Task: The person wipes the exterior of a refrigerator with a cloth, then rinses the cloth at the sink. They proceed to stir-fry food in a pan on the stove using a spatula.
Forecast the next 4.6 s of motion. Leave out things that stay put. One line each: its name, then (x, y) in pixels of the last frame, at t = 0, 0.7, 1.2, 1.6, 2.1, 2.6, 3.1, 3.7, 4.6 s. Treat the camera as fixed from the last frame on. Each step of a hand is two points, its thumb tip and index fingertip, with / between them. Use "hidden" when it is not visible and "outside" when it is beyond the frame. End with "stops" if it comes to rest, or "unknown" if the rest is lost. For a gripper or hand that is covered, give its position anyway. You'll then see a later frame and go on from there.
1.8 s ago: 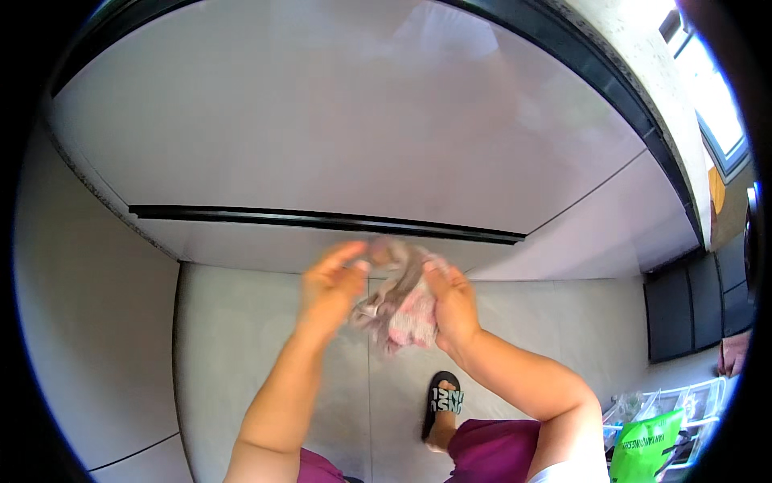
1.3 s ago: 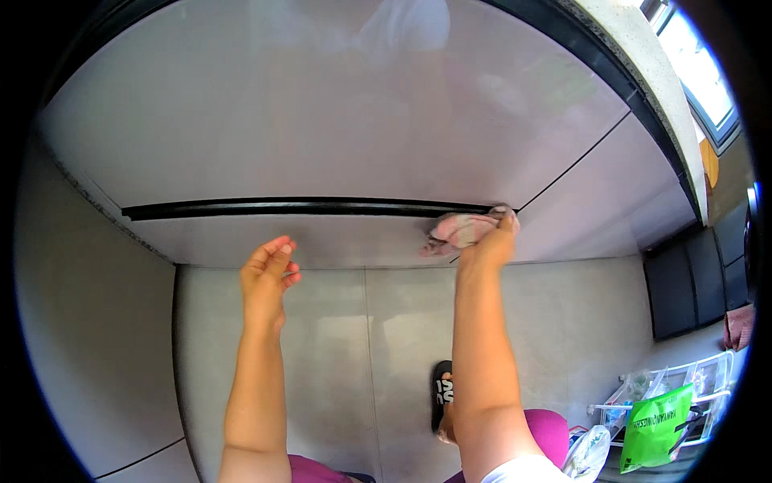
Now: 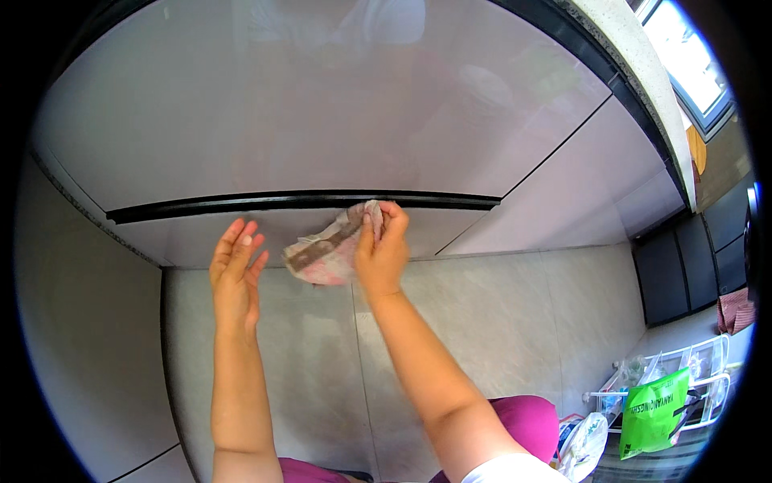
pink and gray cleaning cloth: (332, 246) (331, 214) (371, 223) (294, 238) (298, 242) (349, 202) (417, 222) (378, 285) (219, 193)
left hand: (243, 237)/(242, 221) (256, 244)/(241, 218) (244, 250)/(227, 214) (227, 251)/(219, 221) (215, 249)/(208, 240) (241, 252)/(232, 240) (257, 251)/(248, 237) (361, 283)/(342, 244) (214, 189)/(209, 192)
right hand: (368, 218)/(382, 207) (324, 224)/(331, 209) (385, 227)/(382, 205) (306, 228)/(298, 206) (314, 236)/(307, 207) (336, 227)/(340, 193) (438, 212)/(425, 194) (388, 277)/(378, 246) (426, 238)/(422, 226)

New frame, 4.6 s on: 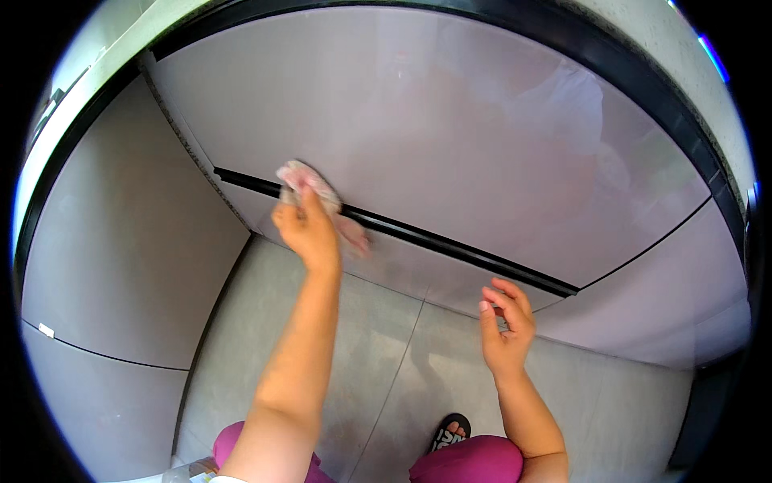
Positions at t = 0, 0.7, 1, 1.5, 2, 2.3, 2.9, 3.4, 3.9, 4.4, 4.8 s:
pink and gray cleaning cloth: (316, 196) (324, 145) (377, 184) (379, 191) (458, 260) (561, 123) (529, 282) (294, 228) (426, 290) (352, 263) (325, 238)
left hand: (312, 190)/(308, 191) (338, 153)/(331, 154) (365, 198)/(368, 174) (359, 201)/(362, 182) (463, 276)/(476, 267) (538, 163)/(572, 129) (518, 296)/(532, 284) (262, 206)/(260, 200) (414, 281)/(429, 281) (336, 267)/(354, 267) (297, 286)/(308, 287)
right hand: (486, 304)/(487, 291) (498, 296)/(497, 287) (480, 301)/(481, 293) (469, 305)/(469, 297) (494, 316)/(499, 312) (513, 326)/(521, 322) (515, 344)/(520, 343) (480, 330)/(478, 326) (434, 319)/(437, 298) (361, 282)/(344, 271) (349, 259)/(332, 248)

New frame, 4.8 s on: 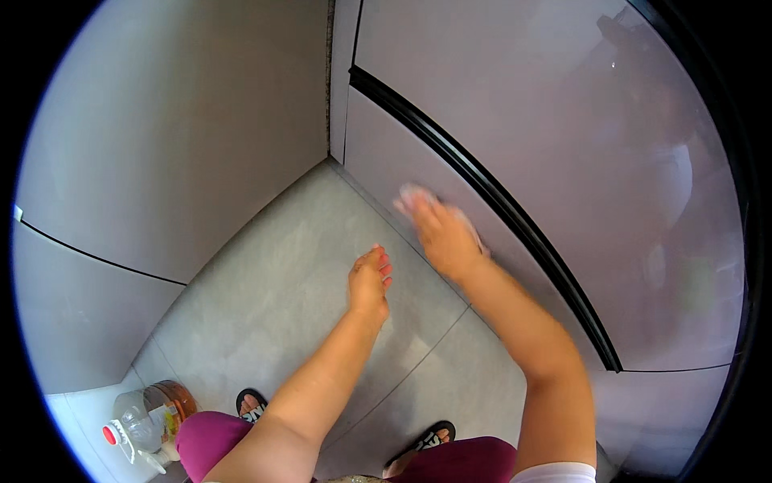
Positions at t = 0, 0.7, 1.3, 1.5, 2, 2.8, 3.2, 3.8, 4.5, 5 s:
pink and gray cleaning cloth: (428, 206) (429, 221) (431, 180) (449, 269) (434, 239) (489, 320) (451, 303) (441, 252) (380, 135) (378, 129)
left hand: (381, 246)/(386, 249) (370, 259)/(370, 258) (406, 272)/(403, 269) (394, 274)/(391, 270) (405, 270)/(404, 265) (409, 270)/(408, 268) (420, 263)/(429, 259) (411, 225)/(432, 228) (398, 146)/(377, 137) (398, 134)/(378, 130)
right hand: (444, 241)/(431, 221) (436, 250)/(432, 230) (447, 221)/(443, 198) (458, 287)/(456, 274) (446, 267)/(444, 254) (490, 336)/(485, 328) (462, 319)/(467, 293) (461, 308)/(462, 284) (496, 302)/(496, 276) (501, 302)/(502, 274)

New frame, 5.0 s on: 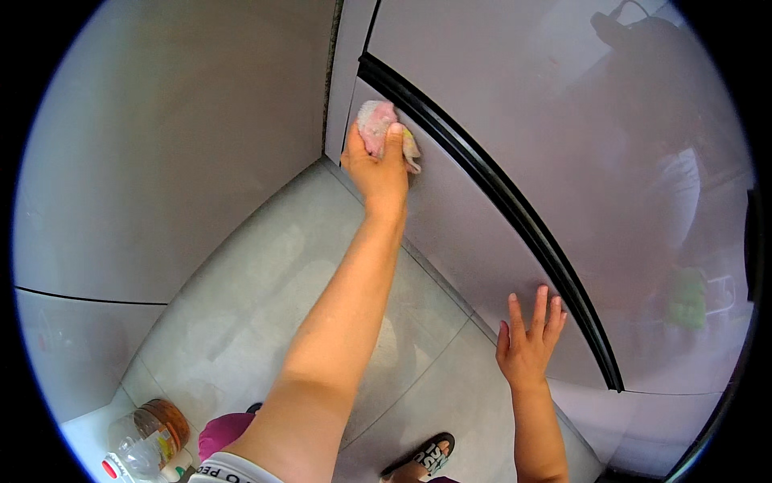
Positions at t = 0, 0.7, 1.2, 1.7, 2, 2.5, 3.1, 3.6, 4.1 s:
pink and gray cleaning cloth: (384, 130) (356, 113) (395, 180) (346, 180) (287, 177) (345, 151) (355, 157) (438, 276) (349, 191)
left hand: (408, 138)/(384, 132) (364, 104)/(327, 115) (403, 190)/(376, 172) (346, 173)/(338, 166) (280, 183)/(273, 178) (356, 166)/(339, 154) (361, 158)/(341, 146) (435, 270)/(440, 274) (342, 181)/(351, 183)
right hand: (511, 324)/(515, 298) (510, 334)/(516, 308) (510, 329)/(513, 308) (510, 326)/(512, 305) (512, 323)/(514, 305) (509, 328)/(513, 307) (514, 324)/(514, 310) (510, 328)/(513, 312) (505, 360)/(510, 337)

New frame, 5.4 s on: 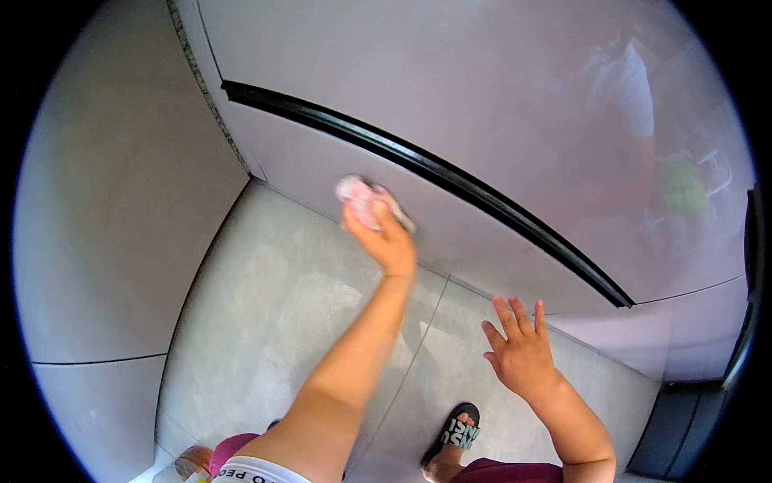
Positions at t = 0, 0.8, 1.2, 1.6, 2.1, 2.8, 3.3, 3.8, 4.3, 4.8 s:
pink and gray cleaning cloth: (368, 203) (452, 307) (552, 292) (508, 310) (458, 287) (473, 288) (465, 284) (491, 277) (488, 282) (484, 285)
left hand: (380, 204)/(350, 199) (451, 288)/(451, 290) (439, 259)/(437, 264) (410, 265)/(409, 268) (382, 256)/(382, 257) (356, 253)/(351, 251) (353, 268)/(350, 265) (398, 272)/(391, 266) (409, 279)/(401, 273) (425, 286)/(420, 280)
right hand: (489, 356)/(488, 327) (482, 356)/(486, 319) (543, 308)/(533, 304) (503, 327)/(489, 316) (460, 303)/(448, 294) (461, 306)/(450, 297) (459, 301)/(446, 288) (488, 297)/(486, 292) (483, 301)/(483, 296) (483, 298)/(475, 278)

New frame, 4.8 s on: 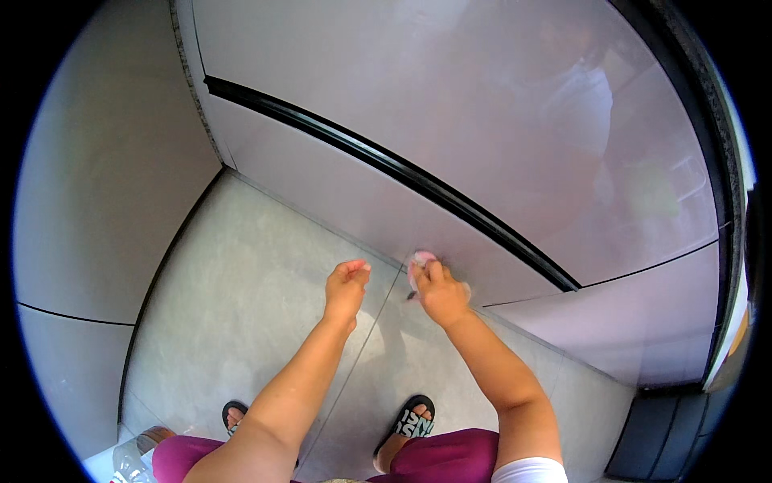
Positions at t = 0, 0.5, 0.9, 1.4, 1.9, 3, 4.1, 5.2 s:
pink and gray cleaning cloth: (426, 269) (421, 261) (421, 262) (418, 254) (417, 261) (479, 313) (469, 313) (494, 328)
left hand: (367, 267)/(364, 263) (371, 267)/(368, 263) (369, 269)/(365, 267) (372, 272)/(369, 270) (368, 272)/(366, 268) (373, 261)/(369, 259) (450, 305)/(444, 306) (494, 329)/(498, 309)
right hand: (425, 282)/(416, 262) (426, 273)/(421, 253) (424, 279)/(421, 257) (419, 271)/(414, 251) (422, 281)/(416, 265) (482, 327)/(478, 314) (493, 317)/(490, 315) (503, 336)/(512, 331)

